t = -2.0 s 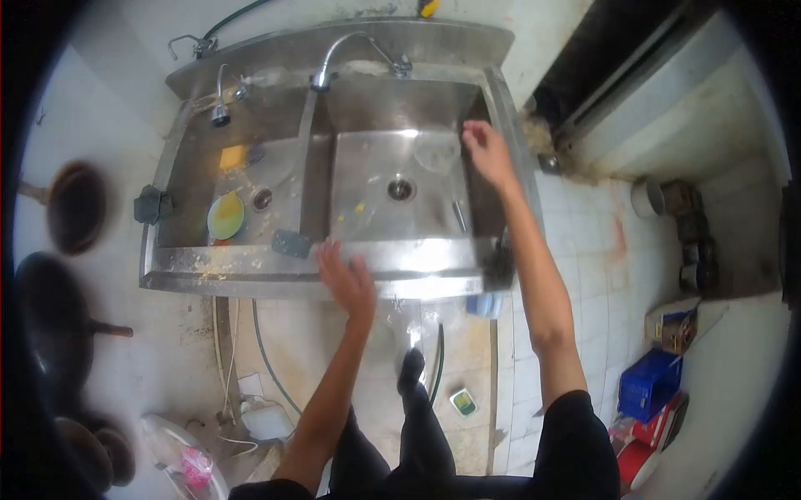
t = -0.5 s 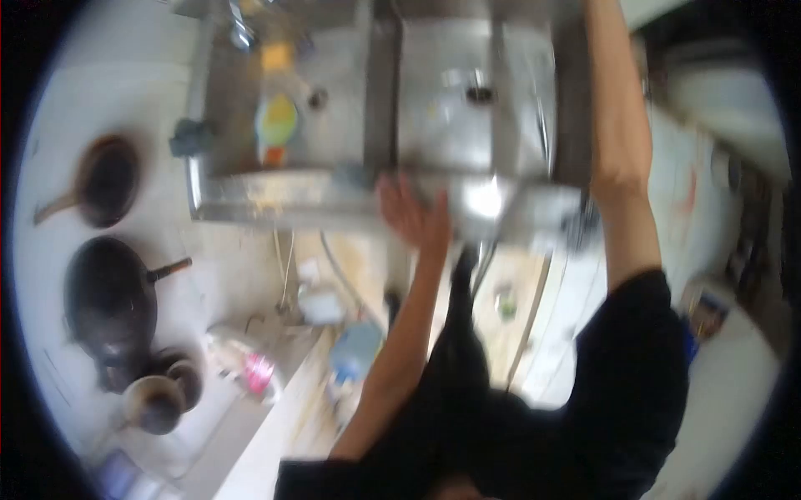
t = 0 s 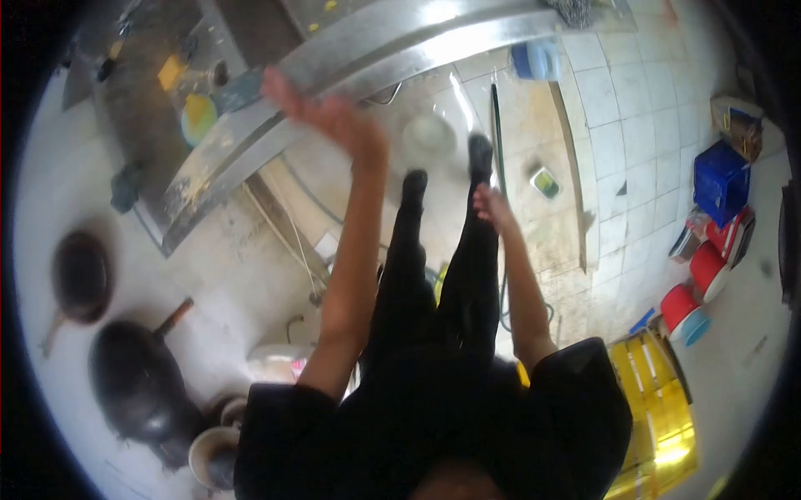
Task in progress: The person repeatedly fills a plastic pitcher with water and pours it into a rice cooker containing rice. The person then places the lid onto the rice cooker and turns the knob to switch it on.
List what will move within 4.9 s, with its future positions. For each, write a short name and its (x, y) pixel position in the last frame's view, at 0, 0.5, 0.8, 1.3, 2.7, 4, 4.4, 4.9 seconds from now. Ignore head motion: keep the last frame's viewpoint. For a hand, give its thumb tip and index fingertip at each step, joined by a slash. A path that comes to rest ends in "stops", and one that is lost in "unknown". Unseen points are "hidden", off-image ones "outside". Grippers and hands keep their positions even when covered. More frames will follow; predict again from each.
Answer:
left hand: (336, 95)/(289, 81) (360, 226)/(362, 223) (379, 221)/(382, 220) (406, 197)/(406, 196) (370, 194)/(373, 194) (366, 224)/(370, 225) (366, 232)/(369, 231) (375, 232)/(378, 233)
right hand: (484, 185)/(478, 187) (429, 165)/(429, 168) (432, 163)/(433, 166) (433, 164)/(435, 165) (425, 117)/(425, 114) (429, 133)/(431, 130) (423, 149)/(426, 145) (422, 157)/(419, 150)

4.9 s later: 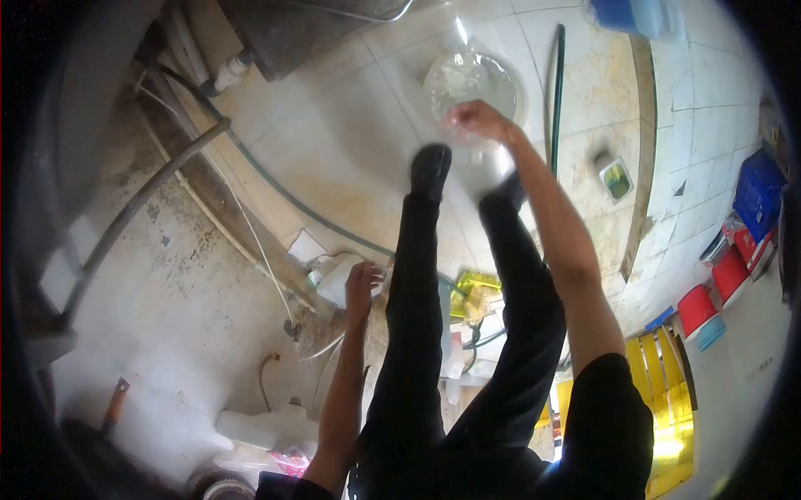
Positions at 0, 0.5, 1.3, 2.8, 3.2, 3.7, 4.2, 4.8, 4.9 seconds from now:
translucent plastic pitcher: (473, 90) (473, 90) (473, 90) (490, 106) (574, 243) (637, 438) (606, 462) stops
left hand: (368, 265)/(373, 263) (362, 263)/(366, 260) (370, 262)/(375, 259) (342, 287)/(344, 284) (489, 292)/(483, 280) (676, 445)/(673, 422) (634, 463)/(625, 461) (616, 465)/(610, 463) (616, 462)/(610, 461)
right hand: (453, 129)/(446, 116) (446, 84)/(447, 81) (465, 63)/(463, 82) (515, 157)/(517, 151) (581, 297)/(584, 281) (602, 456)/(602, 452) (583, 473)/(583, 470) (590, 466)/(589, 463) (598, 465)/(595, 463)

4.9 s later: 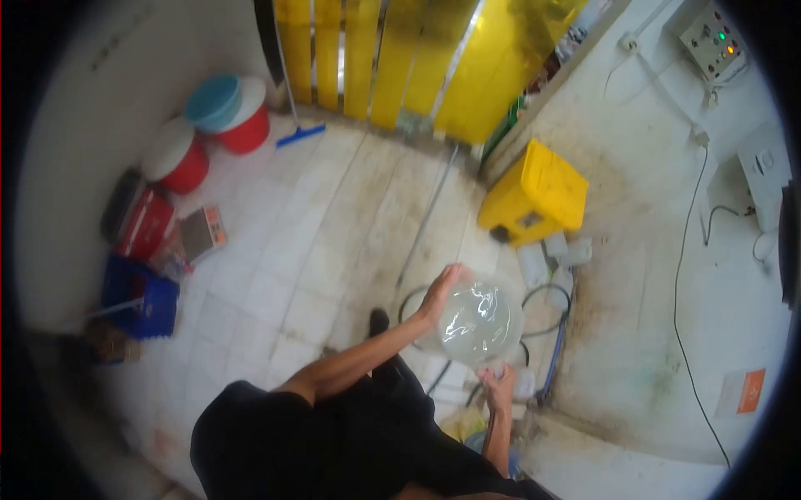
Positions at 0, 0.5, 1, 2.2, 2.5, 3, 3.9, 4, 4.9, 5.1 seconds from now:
translucent plastic pitcher: (477, 320) (461, 89) (472, 18) outside (559, 1) (583, 11) (601, 21) stops
left hand: (453, 264)/(467, 270) (445, 52)/(457, 64) (468, 1)/(473, 5) outside outside (588, 4)/(589, 11) (600, 24)/(602, 34) stops
right hand: (483, 368)/(488, 362) (468, 122)/(472, 123) (473, 26)/(476, 29) (540, 1)/(543, 2) (558, 7)/(562, 11) (582, 16)/(585, 19) (613, 19)/(616, 23) (613, 19)/(618, 24) (615, 26)/(624, 32) (617, 28)/(627, 32)

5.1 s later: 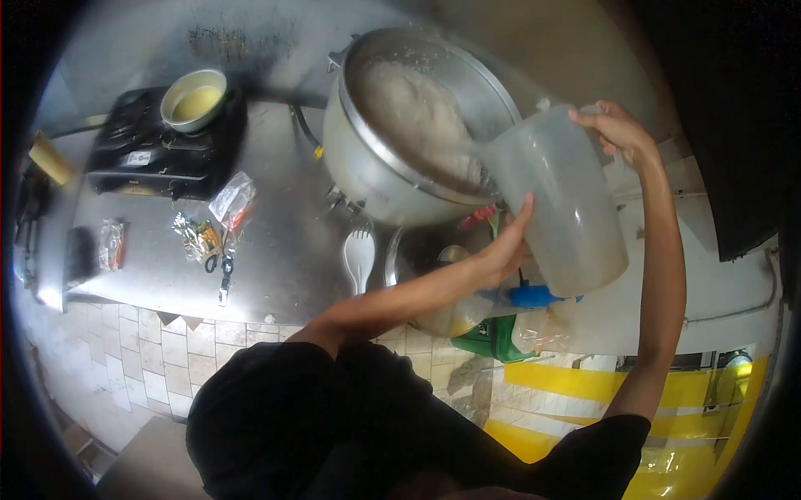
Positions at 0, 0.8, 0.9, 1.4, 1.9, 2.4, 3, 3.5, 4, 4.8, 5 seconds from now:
translucent plastic pitcher: (559, 200) (555, 163) (579, 187) (593, 408) (568, 437) (595, 445) (594, 421) (594, 394) (620, 351) (635, 315) (626, 311)
left hand: (532, 194)/(546, 209) (534, 184)/(552, 189) (560, 203)/(557, 195) (601, 398)/(606, 384) (612, 436)/(616, 437) (646, 371)/(655, 367) (651, 354)/(654, 351) (645, 347)/(644, 346) (645, 312)/(642, 313) (649, 306)/(648, 304) (658, 305)/(657, 305)
right hand: (571, 113)/(601, 106) (562, 91)/(579, 106) (612, 132)/(617, 144) (613, 440)/(609, 441) (592, 445)/(589, 445) (608, 456)/(607, 456) (606, 419)/(601, 423) (600, 393)/(597, 394) (625, 350)/(622, 351) (638, 313)/(637, 315) (629, 315)/(627, 316)

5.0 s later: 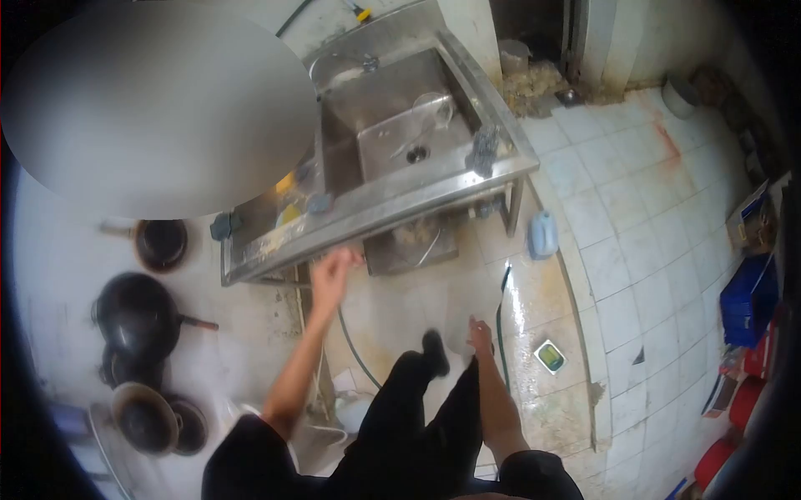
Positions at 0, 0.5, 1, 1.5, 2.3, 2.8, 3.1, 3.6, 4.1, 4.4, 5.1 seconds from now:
translucent plastic pitcher: (448, 309) (467, 267) (473, 269) (473, 269) (473, 269) (473, 269) (473, 269) (473, 269) (473, 269) (473, 269) (495, 282)
green water hose: (499, 319) (499, 319) (488, 327) (490, 343) (462, 345) (461, 348) (458, 343) (438, 327) (453, 331) (471, 339) (522, 335)
yellow tap handle: (364, 15) (369, 18) hidden hidden (348, 3) (354, 9) (384, 29) (384, 29) (384, 29) hidden hidden
left hand: (349, 249)/(356, 255) (349, 35)/(351, 31) (354, 10)/(353, 6) outside (351, 3)/outside (357, 2)/outside (361, 19)/(357, 15) (437, 247)/(418, 265) (435, 283)/(434, 287) (444, 266)/(443, 272) (480, 291)/(477, 280)
right hand: (468, 321)/(471, 325) (469, 293)/(472, 292) (498, 302)/(505, 300) (504, 310)/(509, 308) (474, 299)/(478, 298) (476, 306)/(479, 305) (480, 308)/(484, 307) (482, 311)/(483, 309) (492, 311)/(493, 310) (495, 306)/(498, 304) (506, 302)/(510, 301)

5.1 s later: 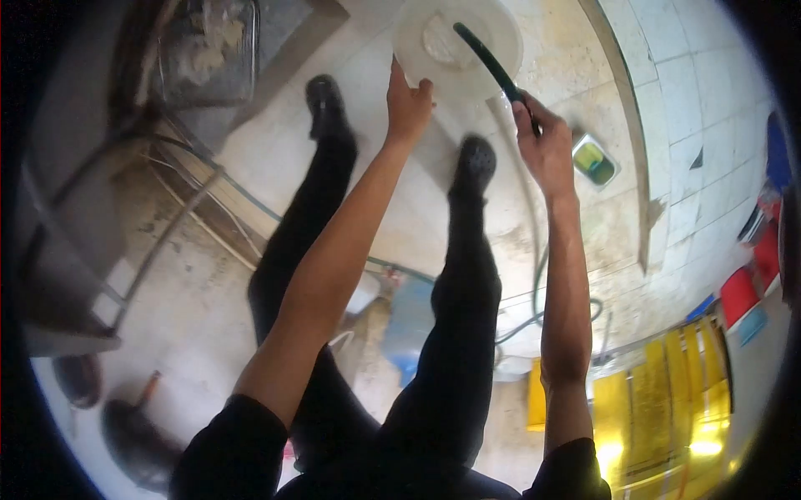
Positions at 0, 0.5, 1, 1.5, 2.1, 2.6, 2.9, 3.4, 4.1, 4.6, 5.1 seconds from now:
translucent plastic pitcher: (457, 44) (466, 46) (466, 46) (466, 46) (466, 46) (455, 43) (454, 44) (453, 44) (468, 44) (481, 47) (497, 48)
green water hose: (528, 115) (510, 138) (514, 133) (505, 141) (504, 143) (514, 156) (509, 158) (521, 148) (530, 156) stops
left hand: (427, 80)/(408, 56) (404, 110)/(407, 102) (407, 81)/(401, 72) (419, 90)/(405, 72) (409, 71)/(416, 64) (408, 43)/(428, 46) (409, 48)/(427, 51) (402, 41)/(422, 44) (390, 39)/(419, 47) (394, 43)/(419, 50) (447, 287)/(458, 272)
right hand: (518, 109)/(522, 98) (497, 126)/(509, 111) (500, 111)/(519, 100) (490, 119)/(509, 105) (498, 139)/(503, 122) (510, 146)/(512, 128) (507, 145)/(510, 129) (519, 132)/(520, 120) (527, 142)/(527, 128) (528, 143)/(531, 129) (532, 141)/(535, 125)

